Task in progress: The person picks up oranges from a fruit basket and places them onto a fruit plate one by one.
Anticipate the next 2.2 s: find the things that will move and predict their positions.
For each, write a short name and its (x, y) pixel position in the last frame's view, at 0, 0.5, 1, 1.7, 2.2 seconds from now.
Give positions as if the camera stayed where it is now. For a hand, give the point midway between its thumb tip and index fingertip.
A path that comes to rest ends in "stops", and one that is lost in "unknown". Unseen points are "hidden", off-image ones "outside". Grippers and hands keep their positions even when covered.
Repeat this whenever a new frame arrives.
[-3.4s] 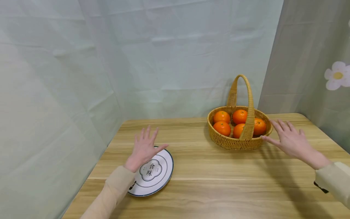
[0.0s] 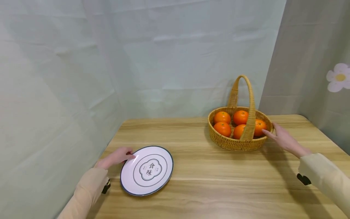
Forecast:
white plate with blue rim: (147, 170) (150, 170) (156, 172) (168, 172) (181, 173)
left hand: (127, 157) (131, 157) (135, 159) (146, 160) (157, 160)

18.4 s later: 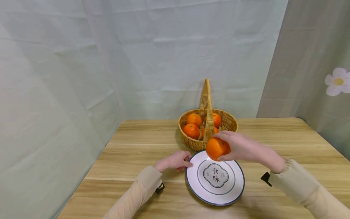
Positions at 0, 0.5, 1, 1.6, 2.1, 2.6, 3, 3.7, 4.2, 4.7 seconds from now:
orange: (217, 148) (212, 152) (210, 156) (206, 159) (206, 160) (204, 160) stops
right hand: (210, 149) (205, 153) (202, 157) (198, 160) (197, 160) (196, 160) stops

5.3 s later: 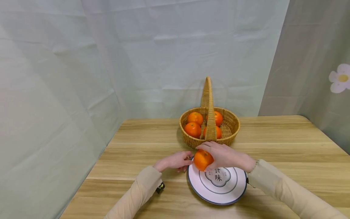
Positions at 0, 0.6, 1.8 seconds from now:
right hand: (195, 160) (194, 158) (203, 147)

